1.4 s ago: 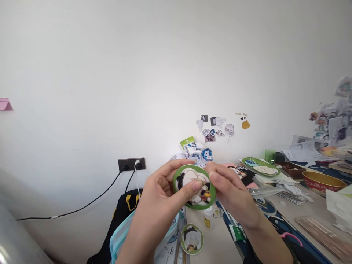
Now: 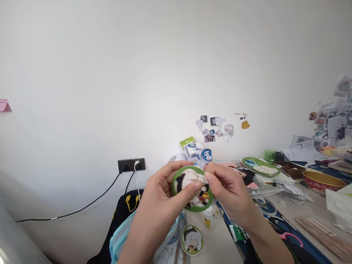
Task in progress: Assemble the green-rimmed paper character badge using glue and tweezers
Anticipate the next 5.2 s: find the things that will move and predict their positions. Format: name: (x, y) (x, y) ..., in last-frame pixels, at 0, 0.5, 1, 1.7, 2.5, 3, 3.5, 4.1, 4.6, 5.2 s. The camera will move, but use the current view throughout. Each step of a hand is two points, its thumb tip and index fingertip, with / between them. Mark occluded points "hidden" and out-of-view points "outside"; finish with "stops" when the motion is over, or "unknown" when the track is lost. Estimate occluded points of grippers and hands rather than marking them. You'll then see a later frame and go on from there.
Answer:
green-rimmed round paper character badge: (193, 188) (192, 188) (187, 184) (190, 190) (190, 182) (188, 183) (198, 188) (207, 183) (207, 183) (205, 180)
left hand: (206, 178)/(196, 167) (204, 178)/(196, 171) (199, 175)/(192, 170) (193, 181)/(196, 174) (201, 172)/(193, 172) (197, 169)/(188, 162) (203, 169)/(210, 178) (208, 175)/(206, 177) (210, 174)/(205, 178) (208, 178)/(206, 178)
right hand: (203, 173)/(214, 192) (214, 160)/(212, 189) (280, 135)/(285, 161) (224, 160)/(227, 184) (223, 157)/(231, 186) (212, 165)/(213, 167) (206, 183)/(207, 180) (209, 172)/(211, 166) (210, 169)/(212, 167) (211, 167)/(212, 168)

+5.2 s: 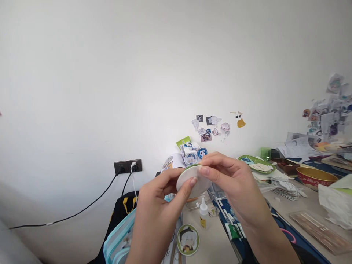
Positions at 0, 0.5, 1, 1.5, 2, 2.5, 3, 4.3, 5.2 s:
green-rimmed round paper character badge: (194, 181) (192, 188) (191, 189) (189, 187) (186, 188) (184, 184) (187, 180) (196, 182) (193, 177)
left hand: (198, 179)/(196, 179) (190, 180)/(194, 178) (188, 177)/(191, 179) (186, 173)/(186, 175) (186, 175)/(191, 179) (183, 174)/(188, 180) (178, 183)/(187, 186) (181, 184)/(188, 187) (181, 192)/(194, 190)
right hand: (200, 168)/(200, 169) (193, 176)/(196, 177) (194, 174)/(195, 176) (198, 171)/(199, 175) (196, 172)/(196, 178) (197, 174)/(197, 181) (195, 180)/(194, 185) (214, 172)/(210, 175) (226, 162)/(228, 180)

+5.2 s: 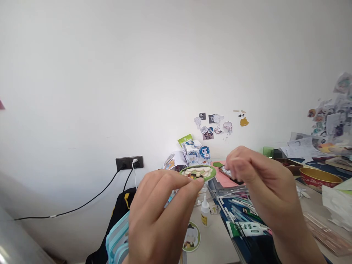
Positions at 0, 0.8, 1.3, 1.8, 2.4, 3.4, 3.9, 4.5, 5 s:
green-rimmed round paper character badge: (198, 174) (194, 172) (196, 173) (198, 172) (186, 160) (194, 162) (177, 152) (177, 151) (182, 152)
left hand: (186, 189)/(199, 188) (196, 191)/(207, 191) (205, 211)/(209, 197) (193, 197)/(215, 201) (178, 175)/(175, 167) (185, 187)/(193, 184) (179, 166)/(168, 160) (178, 165)/(168, 156) (170, 168)/(172, 156)
right hand: (233, 159)/(234, 177) (217, 183)/(214, 187) (236, 178)/(249, 201) (213, 176)/(220, 199) (199, 184)/(198, 190) (194, 175)/(197, 183) (198, 177)/(200, 184) (195, 185)/(213, 216) (217, 181)/(228, 204)

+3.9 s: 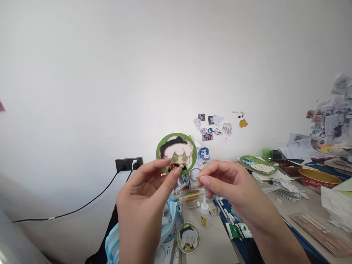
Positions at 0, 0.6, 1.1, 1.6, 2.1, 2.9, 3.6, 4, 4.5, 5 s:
green-rimmed round paper character badge: (177, 154) (176, 153) (181, 154) (188, 159) (204, 166) (211, 164) (212, 165) (214, 165) (211, 168) (220, 160)
left hand: (178, 168)/(167, 162) (177, 167)/(167, 158) (170, 170)/(171, 158) (175, 171)/(178, 160) (195, 178)/(198, 169) (199, 181)/(205, 184) (195, 180)/(197, 188) (197, 179)/(197, 185) (195, 180)/(196, 190) (199, 184)/(196, 188)
right hand: (197, 179)/(199, 185) (194, 186)/(211, 217) (216, 182)/(226, 205) (225, 164)/(223, 182) (196, 178)/(203, 148) (201, 175)/(208, 147) (201, 178)/(212, 145) (203, 177)/(213, 143) (205, 180)/(212, 140) (209, 170)/(222, 136)

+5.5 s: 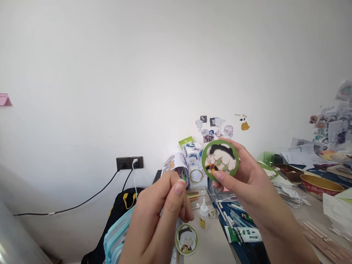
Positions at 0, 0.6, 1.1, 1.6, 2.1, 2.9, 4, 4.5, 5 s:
green-rimmed round paper character badge: (221, 161) (217, 164) (206, 174) (199, 172) (206, 177) (204, 185) (206, 197) (206, 188) (208, 186)
left hand: (182, 181)/(187, 222) (182, 178)/(183, 185) (187, 180)/(196, 166) (177, 177)/(190, 181) (194, 179)/(194, 178) (189, 183)/(198, 180) (196, 188)/(204, 183) (190, 186)/(203, 185) (190, 191)/(205, 187)
right hand: (211, 169)/(217, 141) (209, 171)/(212, 144) (203, 183)/(195, 156) (235, 151)/(237, 179) (216, 172)/(217, 166) (211, 181)/(209, 182) (208, 182)/(206, 189) (216, 183)/(213, 181) (218, 183)/(214, 192)

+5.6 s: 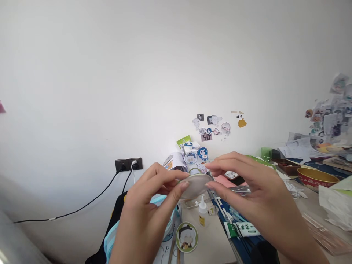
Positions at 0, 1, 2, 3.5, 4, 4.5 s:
green-rimmed round paper character badge: (196, 186) (199, 187) (201, 192) (199, 196) (199, 184) (201, 186)
left hand: (182, 183)/(190, 181) (190, 183)/(188, 172) (192, 190)/(198, 189) (191, 189)/(200, 187) (184, 192)/(197, 192) (183, 194)/(198, 189)
right hand: (210, 181)/(206, 174) (207, 171)/(208, 180) (209, 177)/(209, 184) (204, 183)/(204, 190) (204, 180)/(208, 188) (209, 184)/(211, 188)

